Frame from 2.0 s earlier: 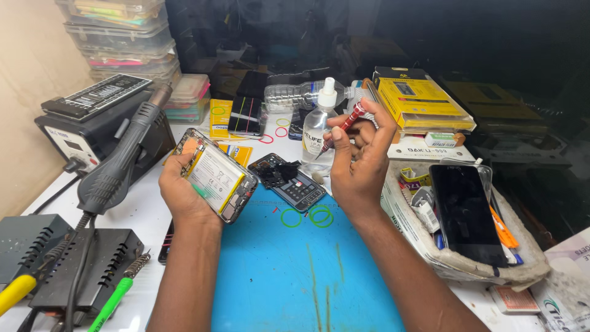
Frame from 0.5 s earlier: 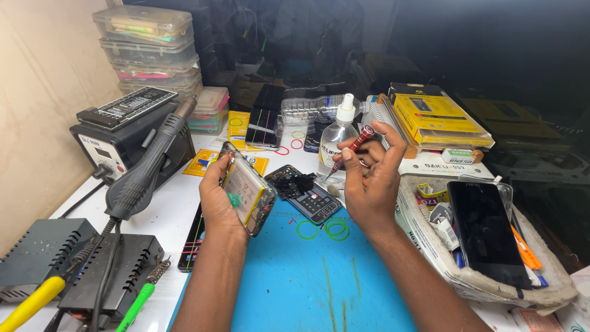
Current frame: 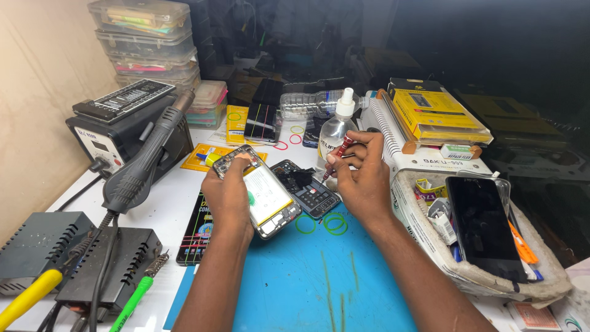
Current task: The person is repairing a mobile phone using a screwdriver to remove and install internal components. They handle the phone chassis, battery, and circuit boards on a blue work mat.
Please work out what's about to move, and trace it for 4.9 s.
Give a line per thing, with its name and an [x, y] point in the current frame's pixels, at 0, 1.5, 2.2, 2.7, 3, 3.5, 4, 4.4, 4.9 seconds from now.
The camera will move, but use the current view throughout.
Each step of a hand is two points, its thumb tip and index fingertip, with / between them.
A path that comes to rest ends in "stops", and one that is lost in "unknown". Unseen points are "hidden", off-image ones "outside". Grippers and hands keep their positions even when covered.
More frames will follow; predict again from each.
opened phone chassis with battery: [259, 192] [274, 197] [266, 196] [288, 202] [292, 204] stops
red precision screwdriver: [338, 156] [344, 148] [349, 144] [341, 148] [337, 150] [337, 151] stops
left hand: [246, 157]/[243, 159] [269, 164]/[262, 158] [263, 164]/[252, 160] [288, 170]/[280, 165] [293, 172]/[285, 164] [293, 172]/[287, 163] stops
right hand: [333, 156]/[352, 135] [340, 149]/[372, 133] [344, 146]/[377, 132] [337, 150]/[368, 134] [333, 153]/[362, 137] [332, 153]/[361, 137] [332, 152]/[360, 136] [331, 153]/[350, 138] [330, 156]/[359, 137]

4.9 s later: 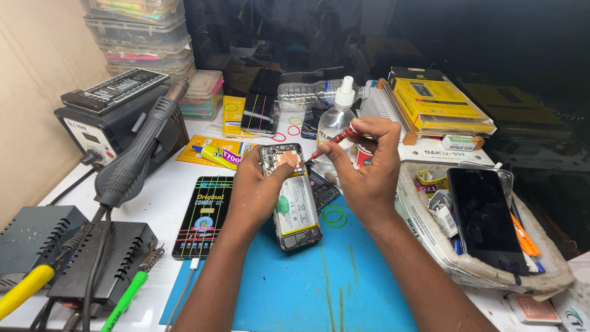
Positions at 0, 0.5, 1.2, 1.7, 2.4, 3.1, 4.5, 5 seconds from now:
opened phone chassis with battery: [290, 197] [291, 195] [292, 196] [293, 195] [293, 200] [296, 201] [300, 204] [301, 202]
red precision screwdriver: [332, 144] [355, 125] [325, 161] [320, 159] [343, 140] [338, 144] [328, 144] [337, 136]
left hand: [292, 163]/[287, 154] [291, 162]/[284, 151] [296, 163]/[286, 153] [295, 162]/[283, 154] [292, 167]/[287, 158] [300, 166]/[294, 161] [297, 172]/[298, 168] [299, 169]/[295, 164]
right hand: [328, 147]/[358, 127] [354, 127]/[364, 98] [313, 169]/[322, 171] [309, 169]/[320, 161] [337, 139]/[366, 123] [334, 142]/[358, 127] [336, 139]/[345, 121] [340, 133]/[362, 109]

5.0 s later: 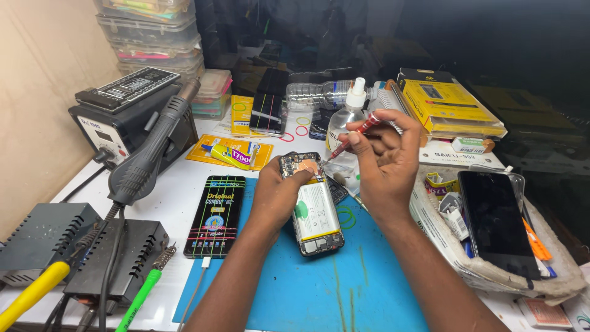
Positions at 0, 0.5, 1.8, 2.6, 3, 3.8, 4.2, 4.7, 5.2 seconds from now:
red precision screwdriver: [351, 139] [344, 162] [360, 142] [351, 146] [343, 147] stops
right hand: [354, 136]/[377, 113] [322, 170]/[326, 165] [357, 137]/[385, 120] [347, 142]/[372, 126] [342, 145]/[368, 128] [331, 153]/[364, 131] [338, 149]/[360, 130] [336, 149]/[364, 130] [343, 148]/[368, 132]

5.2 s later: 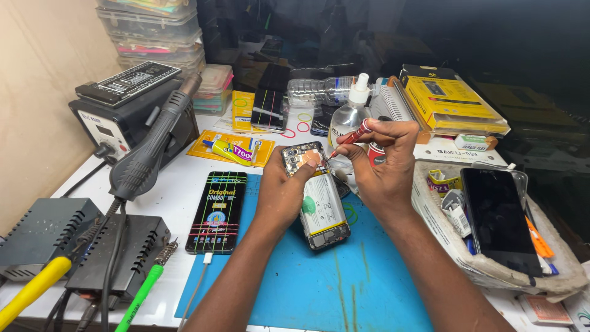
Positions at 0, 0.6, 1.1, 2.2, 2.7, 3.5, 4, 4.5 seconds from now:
opened phone chassis with battery: [316, 196] [308, 192] [292, 187] [298, 198] [297, 199] [290, 193] stops
red precision screwdriver: [347, 142] [390, 129] [335, 178] [346, 169] [339, 171] [332, 180] stops
left hand: [314, 162]/[307, 154] [305, 159]/[300, 150] [288, 152]/[286, 147] [299, 161]/[295, 157] [297, 161]/[293, 158] [286, 156]/[283, 154] stops
right hand: [347, 144]/[373, 128] [388, 125]/[401, 97] [321, 194]/[316, 191] [324, 170]/[324, 185] [319, 176]/[318, 183] [317, 193]/[308, 181] [319, 193]/[312, 186] [316, 191]/[311, 190]

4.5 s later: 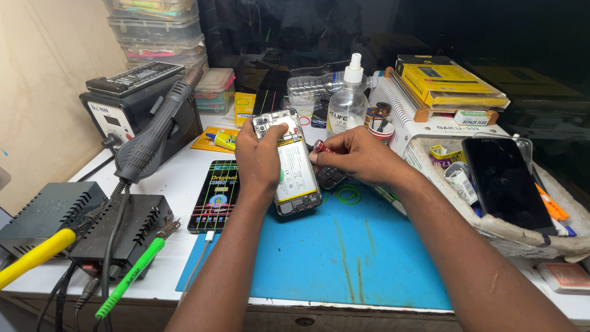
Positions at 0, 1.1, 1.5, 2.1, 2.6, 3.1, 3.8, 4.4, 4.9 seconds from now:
opened phone chassis with battery: [289, 163] [285, 159] [283, 160] [278, 156] [278, 157] [276, 157] [250, 148] stops
red precision screwdriver: [326, 149] [328, 159] [328, 159] [326, 158] [327, 158] [323, 155] [298, 139] [299, 134] [305, 135]
left hand: [281, 125]/[279, 124] [275, 121]/[274, 121] [274, 123]/[273, 123] [268, 120]/[266, 119] [267, 121]/[265, 121] [262, 120]/[260, 120] [215, 116]/[228, 111] [218, 114]/[229, 114] [223, 114]/[232, 114]
right hand: [315, 159]/[310, 161] [317, 175]/[307, 163] [317, 177]/[307, 162] [316, 177]/[304, 157] [317, 177]/[305, 158] [313, 174]/[303, 159] [301, 165]/[293, 142] [304, 164]/[299, 141] [313, 144]/[303, 131]

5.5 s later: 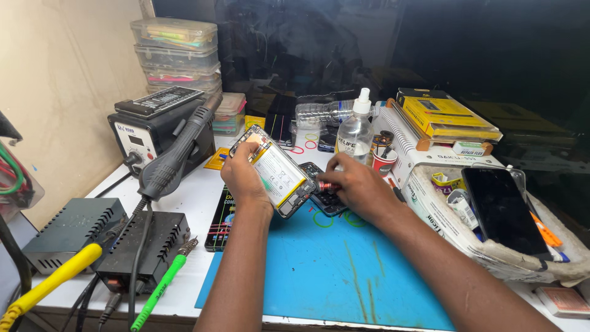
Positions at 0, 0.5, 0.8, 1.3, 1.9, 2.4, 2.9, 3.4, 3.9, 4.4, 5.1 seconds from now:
opened phone chassis with battery: [274, 172] [306, 192] [322, 197] [326, 197] stops
red precision screwdriver: [329, 186] [393, 137] [373, 143] [360, 154] [368, 147] [364, 149] [364, 149] [396, 136] [395, 134] [387, 137] [387, 136]
black motherboard cover with foil flap: [313, 175] [351, 132] [334, 155] [322, 170] [324, 167] [326, 168] [325, 170] [347, 140] [346, 138] [343, 148] [342, 146]
left hand: [251, 143]/[254, 144] [304, 164]/[298, 158] [322, 168]/[317, 161] [300, 140]/[326, 159] [325, 164]/[326, 157] [305, 147]/[325, 155] [306, 146]/[324, 154] [303, 144]/[323, 161] [307, 154]/[316, 157] [302, 150]/[322, 165] [305, 154]/[318, 159]
right hand: [337, 192]/[318, 179] [364, 131]/[366, 126] [348, 146]/[347, 135] [335, 160]/[336, 152] [337, 159]/[345, 150] [338, 155]/[338, 152] [336, 156]/[342, 150] [370, 126]/[372, 131] [370, 124]/[372, 129] [362, 131]/[364, 137] [360, 130]/[362, 137]

